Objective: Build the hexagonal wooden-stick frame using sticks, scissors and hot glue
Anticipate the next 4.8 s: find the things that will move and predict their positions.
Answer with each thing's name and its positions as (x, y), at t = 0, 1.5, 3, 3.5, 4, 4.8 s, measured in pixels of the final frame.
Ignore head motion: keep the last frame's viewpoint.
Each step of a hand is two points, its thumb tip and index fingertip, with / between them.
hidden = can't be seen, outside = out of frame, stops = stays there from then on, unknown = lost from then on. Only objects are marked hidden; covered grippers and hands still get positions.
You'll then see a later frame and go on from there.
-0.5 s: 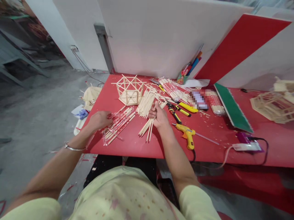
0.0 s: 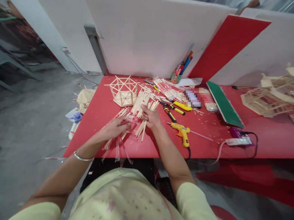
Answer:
bundle of bare wooden sticks: (147, 119) (149, 113) (148, 121) (151, 114) (149, 116) (147, 120)
bunch of clear plastic wrappers: (121, 136) hidden (125, 134) (93, 131) (98, 137) (132, 127)
right hand: (140, 105)/(143, 107) (157, 95)/(155, 103) (144, 103)/(143, 108) (162, 93)/(158, 100) unknown

